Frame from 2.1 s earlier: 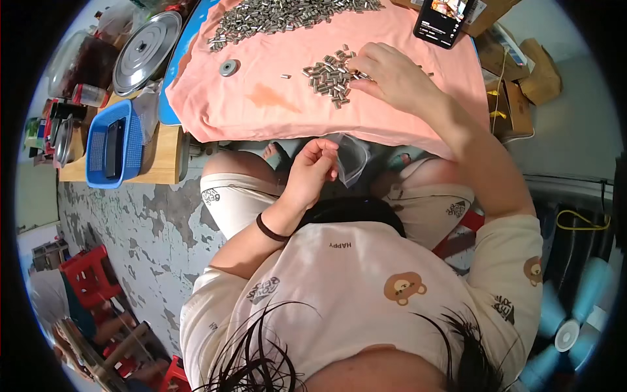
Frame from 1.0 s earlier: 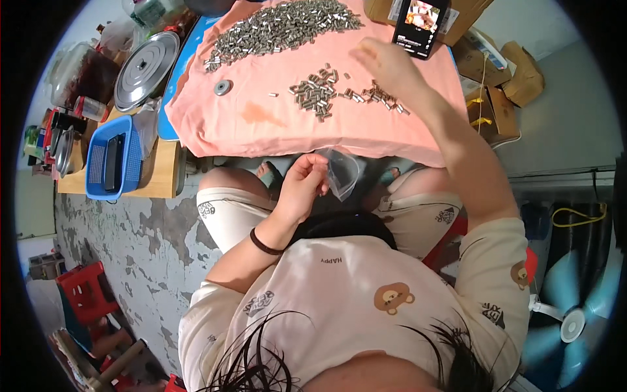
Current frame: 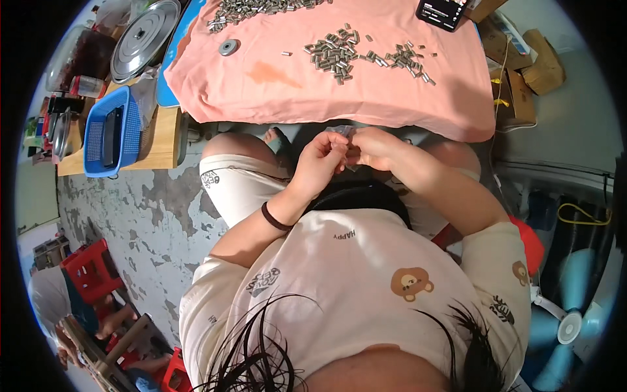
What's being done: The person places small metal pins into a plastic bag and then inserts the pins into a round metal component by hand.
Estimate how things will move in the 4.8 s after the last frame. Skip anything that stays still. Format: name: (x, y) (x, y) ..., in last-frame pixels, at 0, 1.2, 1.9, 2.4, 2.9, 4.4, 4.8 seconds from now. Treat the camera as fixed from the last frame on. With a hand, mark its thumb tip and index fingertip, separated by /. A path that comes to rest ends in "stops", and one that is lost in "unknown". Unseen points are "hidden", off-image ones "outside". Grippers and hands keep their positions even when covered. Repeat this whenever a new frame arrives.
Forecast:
clear plastic bag: (346, 140) (344, 139) (346, 142) (347, 142) (348, 139) (353, 144) (357, 146)
small bunch of metal pins: (353, 56) (325, 54) (326, 55) (371, 61) (371, 61) (358, 59) (345, 59)
left hand: (344, 143)/(346, 144) (325, 131)/(328, 132) (326, 132)/(328, 133) (327, 133)/(329, 133) (355, 155)/(357, 155) (336, 135)/(338, 135) (337, 135)/(340, 137)
right hand: (343, 140)/(333, 139) (329, 63)/(328, 48) (327, 49)/(335, 40) (365, 93)/(363, 103) (337, 145)/(334, 149) (366, 64)/(366, 50) (368, 61)/(372, 54)

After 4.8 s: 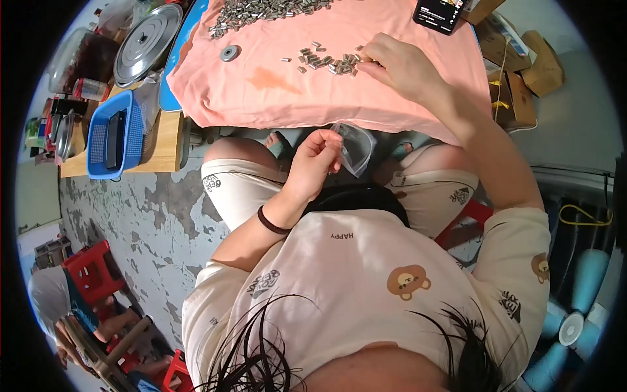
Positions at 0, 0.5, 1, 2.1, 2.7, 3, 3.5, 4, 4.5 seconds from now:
clear plastic bag: (357, 150) (357, 155) (359, 152) (346, 144) (349, 150) (350, 153) (342, 157) stops
small bunch of metal pins: (343, 64) (350, 66) (362, 67) (362, 67) (362, 67) (362, 67) (362, 67) (339, 64) (338, 63)
left hand: (337, 140)/(339, 141) (339, 145)/(341, 147) (341, 140)/(344, 143) (363, 161)/(365, 163) (350, 158)/(354, 156) (340, 152)/(343, 148) (326, 151)/(328, 150) stops
right hand: (366, 66)/(370, 58) (364, 60)/(379, 57) (384, 14)/(401, 34) (348, 139)/(340, 151) (344, 144)/(330, 151) (349, 140)/(337, 145) (395, 124)/(377, 96) (345, 78)/(343, 36) (308, 76)/(304, 65)

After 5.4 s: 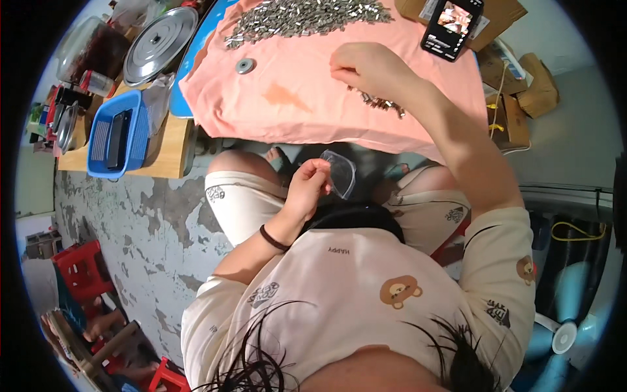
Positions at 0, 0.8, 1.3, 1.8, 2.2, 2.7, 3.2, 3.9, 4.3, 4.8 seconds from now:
small bunch of metal pins: (376, 100) (371, 93) (366, 92) (365, 92) (390, 95) (390, 95) (390, 95) (390, 95) (380, 95) (354, 94)
left hand: (325, 169)/(327, 167) (332, 168)/(334, 167) (333, 168)/(335, 168) (334, 170)/(335, 169) (334, 167)/(335, 168) (335, 162)/(337, 163) (343, 169)/(345, 170) (338, 167)/(340, 169) stops
right hand: (336, 75)/(339, 70) (361, 105)/(355, 85) (363, 104)/(362, 91) (362, 99)/(368, 89) (371, 70)/(380, 70) (411, 38)/(415, 51) (346, 160)/(350, 172) (351, 181)/(340, 177) (385, 101)/(391, 65) (341, 96)/(342, 72)

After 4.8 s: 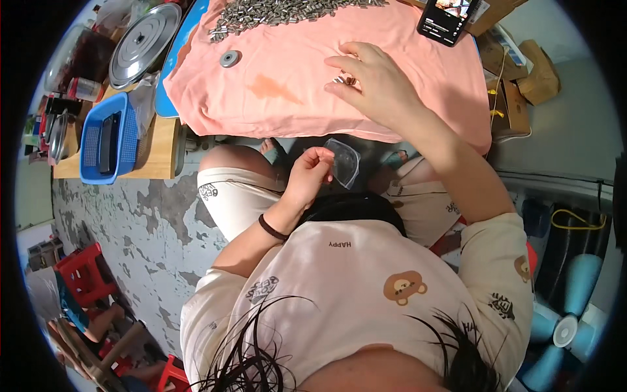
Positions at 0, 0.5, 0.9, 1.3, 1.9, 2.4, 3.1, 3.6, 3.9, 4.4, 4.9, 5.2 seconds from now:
small bunch of metal pins: (349, 81) (378, 82) (375, 80) (362, 77) (360, 72) (391, 80) (391, 80) (391, 80) (380, 77) (363, 76) (384, 89) (396, 97)
left hand: (330, 156)/(332, 157) (328, 154)/(330, 155) (328, 154)/(331, 156) (329, 154)/(331, 155) (330, 155)/(332, 157) (331, 152)/(334, 154) (351, 167)/(353, 167) (333, 156)/(335, 157) stops
right hand: (335, 84)/(335, 58) (378, 69)/(377, 58) (372, 93)/(357, 59) (365, 87)/(366, 71) (368, 74)/(378, 68) (390, 40)/(397, 43) (334, 160)/(330, 166) (400, 137)/(392, 110) (378, 92)/(392, 54) (355, 77)/(356, 67) (358, 78)/(353, 68) (389, 78)/(381, 66)

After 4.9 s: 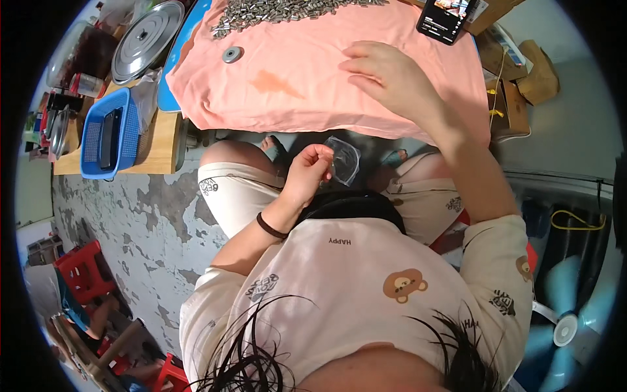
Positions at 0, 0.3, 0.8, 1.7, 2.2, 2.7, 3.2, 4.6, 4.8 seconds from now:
small bunch of metal pins: (384, 85) (396, 93) (390, 79) (384, 76) (378, 74) (390, 76) (410, 80) (412, 79) (405, 76)
right hand: (359, 74)/(354, 64) (389, 75)/(382, 63) (384, 90)/(370, 58) (378, 82)/(388, 73) (378, 81)/(389, 73) (382, 61)/(393, 58) (413, 40)/(413, 45) (419, 87)/(412, 65) (411, 80)/(403, 63)

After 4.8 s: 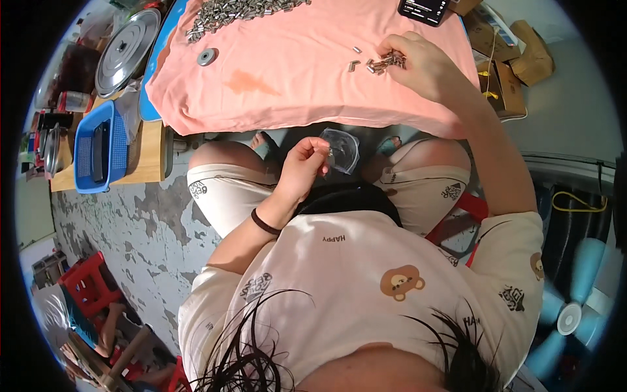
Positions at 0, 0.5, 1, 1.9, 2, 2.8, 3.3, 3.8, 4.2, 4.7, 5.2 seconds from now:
clear plastic bag: (342, 151) (343, 151) (345, 149) (338, 144) (343, 152) (358, 152) (345, 154) (367, 153) (373, 135) (384, 130) (387, 138)
small bunch of metal pins: (388, 62) (381, 65) (381, 64) (381, 64) (381, 64) (381, 64) (381, 64) (381, 64) (381, 64) (381, 64) (376, 70)
left hand: (325, 146)/(327, 146) (327, 144)/(328, 146) (327, 145)/(329, 144) (331, 147)/(333, 148) (327, 147)/(330, 149) (339, 139)/(342, 139) (325, 155)/(322, 137) (359, 156)/(353, 146) (365, 138)/(362, 131) (376, 135)/(371, 128) (384, 129)/(380, 121)
right hand: (395, 66)/(386, 48) (397, 58)/(392, 51) (406, 47)/(402, 45) (348, 167)/(337, 161) (389, 131)/(372, 114) (384, 159)/(375, 138) (366, 173)/(367, 169) (392, 152)/(392, 147) (395, 141)/(393, 136) (398, 62)/(387, 48) (394, 82)/(384, 73)

